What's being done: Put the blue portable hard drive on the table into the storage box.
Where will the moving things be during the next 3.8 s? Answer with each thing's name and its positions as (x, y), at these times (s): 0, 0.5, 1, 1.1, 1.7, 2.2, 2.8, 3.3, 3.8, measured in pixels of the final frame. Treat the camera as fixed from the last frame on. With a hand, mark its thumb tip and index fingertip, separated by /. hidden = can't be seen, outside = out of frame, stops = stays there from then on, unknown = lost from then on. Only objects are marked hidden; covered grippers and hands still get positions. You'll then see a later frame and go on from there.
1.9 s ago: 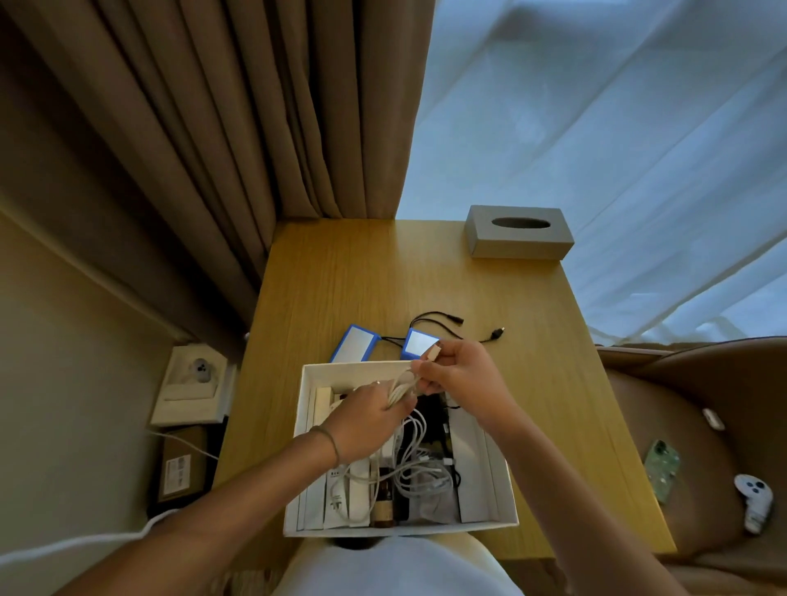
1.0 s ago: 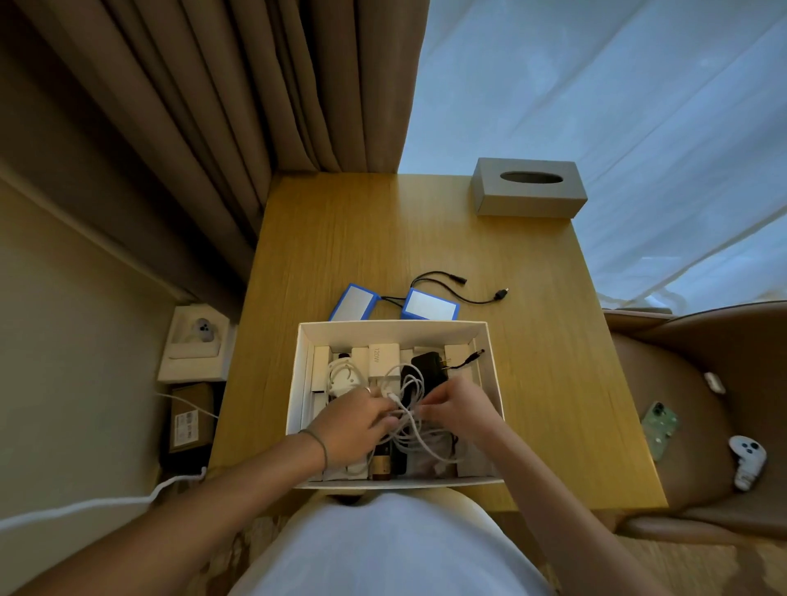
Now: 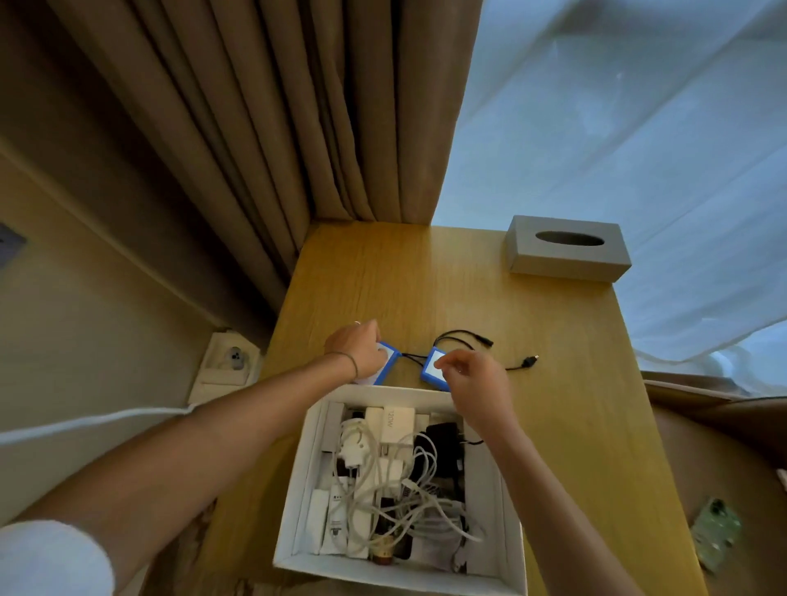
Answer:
blue portable hard drive with black leads: (379, 364) (374, 368) (365, 337) (365, 334) (376, 402) (415, 526) (423, 547) (426, 543) (427, 541)
left hand: (378, 347)/(376, 343) (392, 371)/(376, 337) (389, 334)/(366, 312) (388, 326)/(361, 309) (359, 333)/(365, 315) (381, 399)/(380, 405) (403, 449)/(401, 462) (427, 452)/(438, 457) (454, 475)/(469, 470)
right hand: (448, 363)/(435, 365) (446, 377)/(432, 376) (425, 370)/(414, 367) (398, 363)/(399, 349) (397, 404)/(386, 376) (439, 516)/(427, 492) (445, 528)/(432, 509) (480, 495)/(486, 524) (482, 461)/(478, 468)

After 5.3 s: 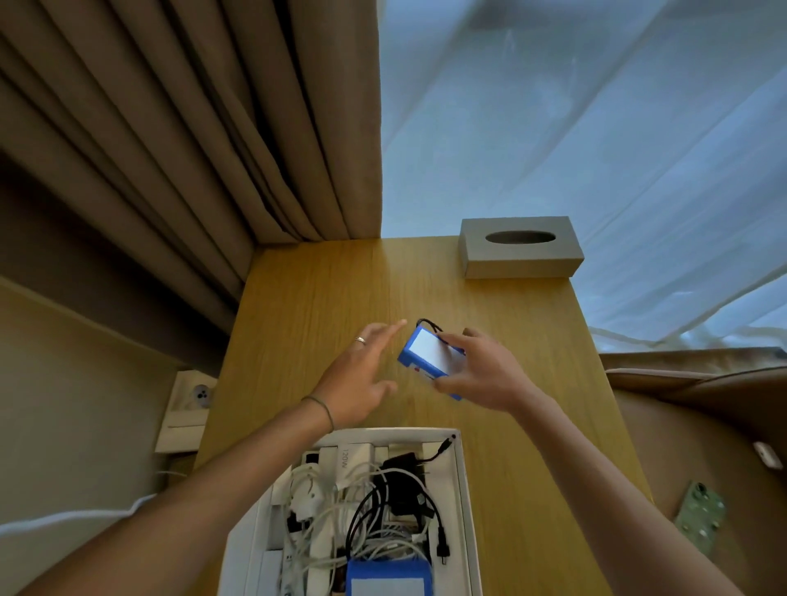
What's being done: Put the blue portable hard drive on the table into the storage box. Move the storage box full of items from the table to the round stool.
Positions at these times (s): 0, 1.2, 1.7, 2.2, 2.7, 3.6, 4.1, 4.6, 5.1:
white data cable: (384, 531) (384, 531) (384, 531) (384, 531) (384, 531) (384, 531) (357, 551) (369, 516) outside
blue portable hard drive with black leads: (389, 581) (389, 581) (389, 581) (389, 581) (389, 581) (389, 581) (391, 589) (402, 554) outside
blue portable hard drive with black leads: (434, 356) (346, 408) (306, 399) (365, 485) (383, 468) (386, 470) (388, 464) (415, 434) outside
white storage box: (354, 522) (354, 522) (354, 522) (354, 522) (354, 522) (354, 522) (359, 529) (377, 489) outside
left hand: (395, 386)/(406, 323) (309, 408)/(324, 392) (274, 401)/(286, 393) (343, 480)/(347, 468) (371, 466)/(357, 461) (231, 498)/(222, 466) (244, 523)/(243, 490) (268, 459)/(274, 421) (362, 498)/(392, 467)
right hand: (434, 381)/(435, 335) (355, 451)/(341, 421) (345, 523)/(343, 545) (404, 542)/(401, 548) (417, 525)/(409, 526) (453, 503)/(469, 475) (467, 508)/(467, 524) (488, 491)/(487, 501) outside

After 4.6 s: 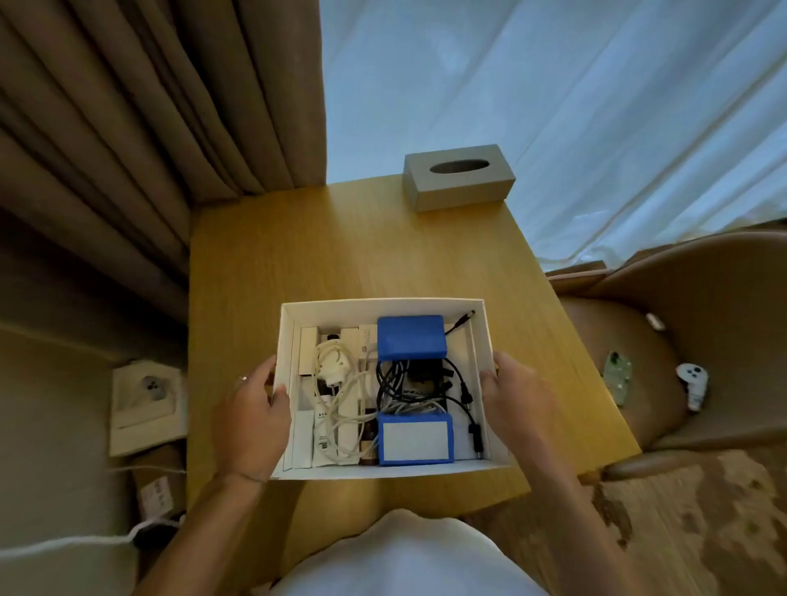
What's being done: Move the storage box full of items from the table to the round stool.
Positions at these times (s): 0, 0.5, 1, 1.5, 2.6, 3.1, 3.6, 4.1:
white data cable: (387, 408) (465, 476) outside outside hidden hidden hidden hidden
blue portable hard drive with black leads: (416, 439) (482, 529) outside outside hidden hidden hidden hidden
blue portable hard drive with black leads: (411, 337) (537, 421) outside outside hidden hidden hidden hidden
white storage box: (387, 388) (487, 467) outside outside hidden hidden hidden hidden
left hand: (280, 385)/(277, 352) (382, 389)/(403, 358) outside/(605, 594) outside unknown
right hand: (480, 365)/(480, 374) (608, 510)/(601, 511) outside unknown

